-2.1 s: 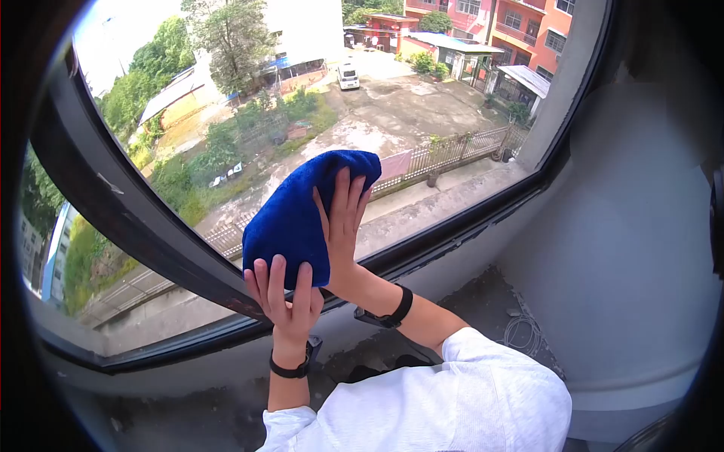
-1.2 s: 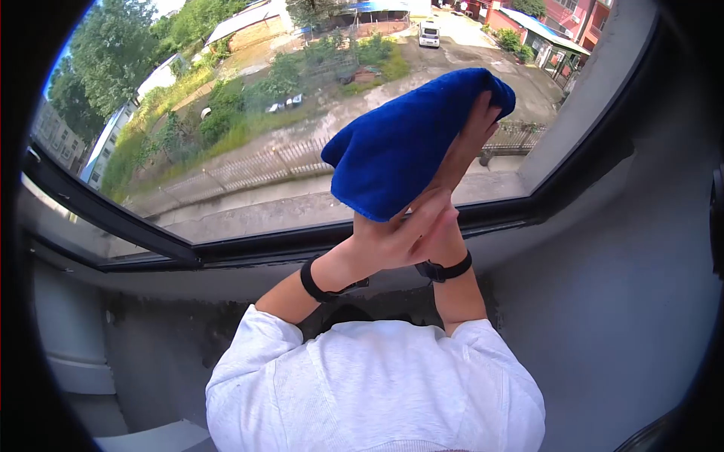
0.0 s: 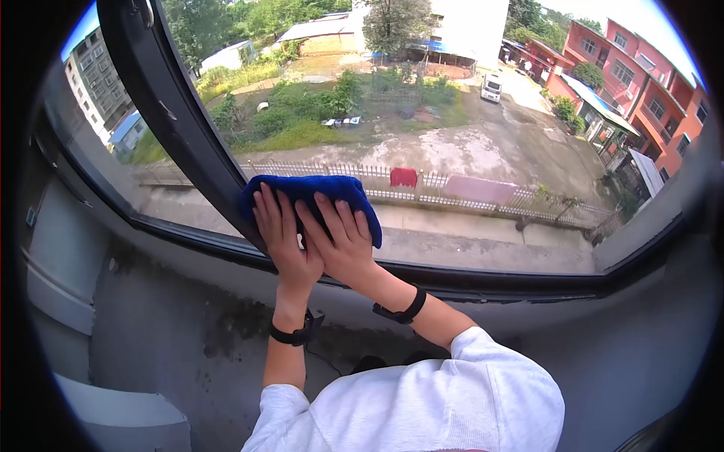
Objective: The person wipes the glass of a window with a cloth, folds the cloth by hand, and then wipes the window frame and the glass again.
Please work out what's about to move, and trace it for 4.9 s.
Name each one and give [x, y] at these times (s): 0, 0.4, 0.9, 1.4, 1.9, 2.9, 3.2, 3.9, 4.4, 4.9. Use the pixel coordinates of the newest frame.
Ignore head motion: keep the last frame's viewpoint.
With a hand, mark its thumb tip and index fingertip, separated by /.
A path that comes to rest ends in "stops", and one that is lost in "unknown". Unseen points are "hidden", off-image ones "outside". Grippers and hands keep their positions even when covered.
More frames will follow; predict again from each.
blue cloth: [313, 207] [526, 216] [611, 260] [515, 208] [370, 222] [584, 256] [490, 234] [401, 179] [652, 214] [644, 189]
left hand: [308, 220]/[283, 190] [528, 245]/[536, 206] [608, 279]/[631, 271] [519, 233]/[525, 206] [393, 233]/[361, 207] [582, 275]/[599, 262] [487, 253]/[506, 232] [434, 199]/[405, 154] [655, 238]/[670, 218] [649, 216]/[666, 193]
right hand: [312, 233]/[303, 205] [516, 241]/[533, 219] [605, 259]/[629, 257] [523, 262]/[522, 220] [364, 254]/[381, 220] [607, 270]/[618, 251] [490, 257]/[526, 223] [400, 237]/[445, 182] [663, 251]/[675, 222] [656, 227]/[672, 194]

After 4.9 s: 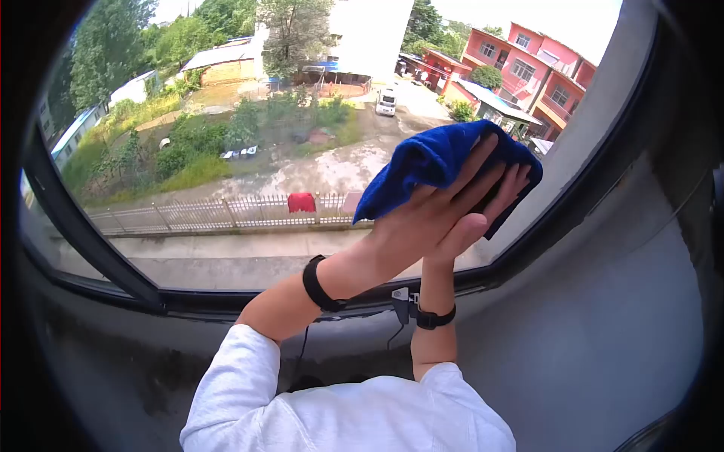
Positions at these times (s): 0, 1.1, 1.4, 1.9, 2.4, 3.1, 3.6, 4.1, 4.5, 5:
blue cloth: [452, 175] [412, 132] [540, 198] [495, 179] [71, 182] [455, 110] [559, 160] [115, 99] [67, 164] [560, 104]
left hand: [471, 207]/[498, 170] [416, 142]/[419, 83] [543, 215]/[558, 190] [496, 205]/[518, 173] [93, 207]/[83, 168] [494, 123]/[499, 65] [564, 187]/[588, 160] [139, 89]/[120, 37] unknown
right hand: [473, 220]/[514, 168] [362, 183]/[424, 103] [537, 215]/[566, 192] [483, 203]/[518, 163] [61, 231]/[54, 182] [439, 143]/[520, 103] [561, 175]/[588, 164] [87, 131]/[106, 45] [56, 202]/[52, 145] [557, 102]/[600, 98]

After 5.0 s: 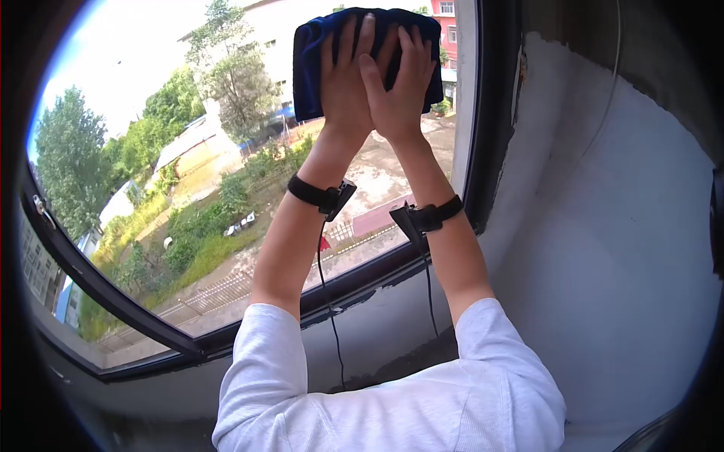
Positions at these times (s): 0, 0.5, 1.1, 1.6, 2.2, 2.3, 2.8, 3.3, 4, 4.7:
blue cloth: [368, 62] [340, 93] [99, 262] [242, 147] [445, 143] [446, 176] [447, 104] [403, 196] [403, 122] [365, 147]
left hand: [389, 64]/[397, 30] [360, 103]/[361, 64] [90, 259]/[68, 240] [260, 138]/[244, 103] [456, 153]/[459, 130] [451, 190]/[457, 168] [461, 111]/[467, 86] [406, 208]/[409, 185] [425, 136]/[420, 107] [375, 160]/[378, 131]
right hand: [362, 63]/[403, 31] [320, 106]/[368, 56] [94, 309]/[88, 251] [222, 179]/[247, 120] [449, 161]/[469, 132] [446, 193]/[464, 166] [444, 114]/[471, 82] [392, 225]/[413, 186] [399, 152]/[429, 108] [360, 181]/[383, 129]

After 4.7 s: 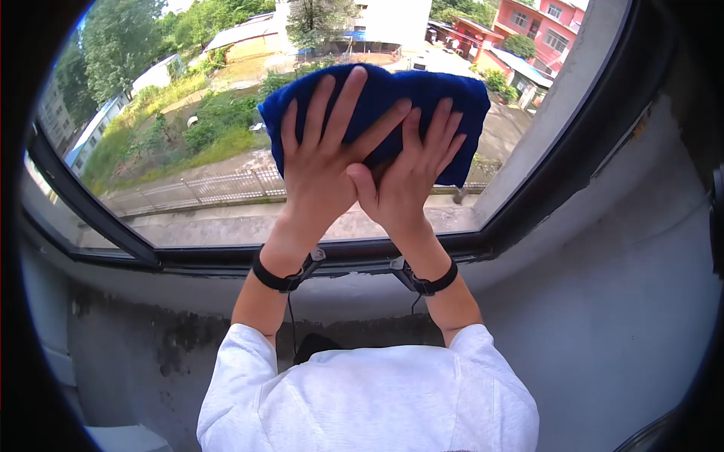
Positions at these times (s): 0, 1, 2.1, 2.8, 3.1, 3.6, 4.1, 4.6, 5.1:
blue cloth: [376, 122] [115, 132] [90, 166] [184, 251] [207, 241] [239, 228] [154, 225] [130, 247] [124, 253]
black-framed sliding window sash: [317, 85] [317, 85] [317, 85] [317, 85] [317, 85] [317, 85] [317, 85] [317, 85] [181, 152]
left hand: [384, 145]/[404, 106] [128, 139]/[118, 106] [103, 164]/[86, 139] [186, 255]/[162, 240] [208, 254]/[172, 235] [234, 238]/[200, 227] [152, 225]/[131, 220] [105, 232]/[114, 243] [107, 221]/[93, 232]
right hand: [345, 170]/[414, 107] [108, 168]/[121, 101] [90, 209]/[85, 160] [291, 236]/[304, 221] [493, 224]/[514, 216] [490, 214]/[516, 210] [496, 206]/[515, 209] [504, 207]/[513, 206] [505, 208]/[512, 206]

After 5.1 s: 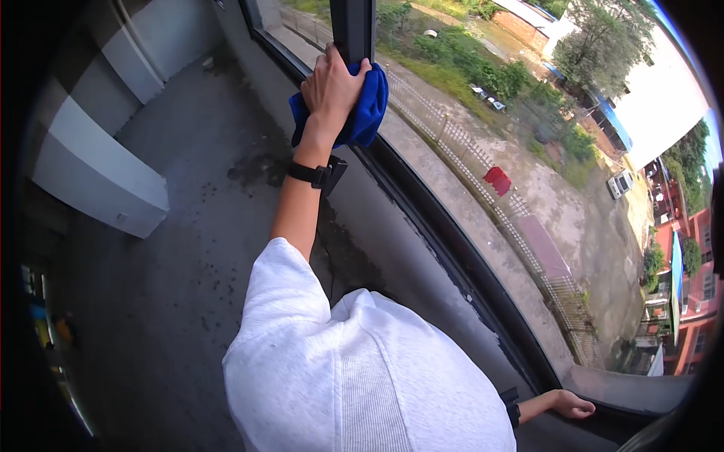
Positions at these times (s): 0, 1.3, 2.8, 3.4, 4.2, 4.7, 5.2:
blue cloth: [353, 107] [350, 104] [362, 263] [283, 222] [217, 176] [238, 118] [258, 110]
black-framed sliding window sash: [537, 130] [566, 208] [494, 91] [346, 17] [321, 23] stops
left hand: [367, 61]/[334, 49] [370, 57]/[329, 31] [372, 220]/[361, 215] [285, 183]/[277, 191] [215, 150]/[213, 161] [200, 104]/[231, 108] [257, 103]/[267, 100]
right hand: [594, 408]/[595, 406] [592, 412]/[596, 414] [534, 309]/[545, 289] [401, 164]/[431, 137] [288, 142]/[312, 112] [247, 114]/[249, 110] [263, 106]/[271, 105]

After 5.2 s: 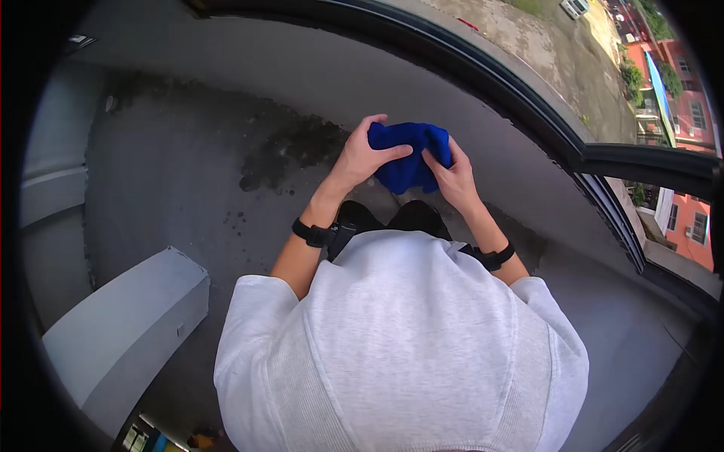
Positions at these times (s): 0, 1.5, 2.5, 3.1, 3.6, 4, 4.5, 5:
blue cloth: [409, 155] [485, 227] [519, 233] [502, 221] hidden hidden hidden [662, 150]
left hand: [407, 147]/[386, 121] [475, 163]/[458, 161] [498, 231]/[501, 210] [487, 213]/[492, 203] unknown
right hand: [426, 150]/[428, 136] [517, 235]/[511, 230] [547, 246]/[543, 228] [513, 235]/[523, 228] [692, 155]/[709, 168] unknown

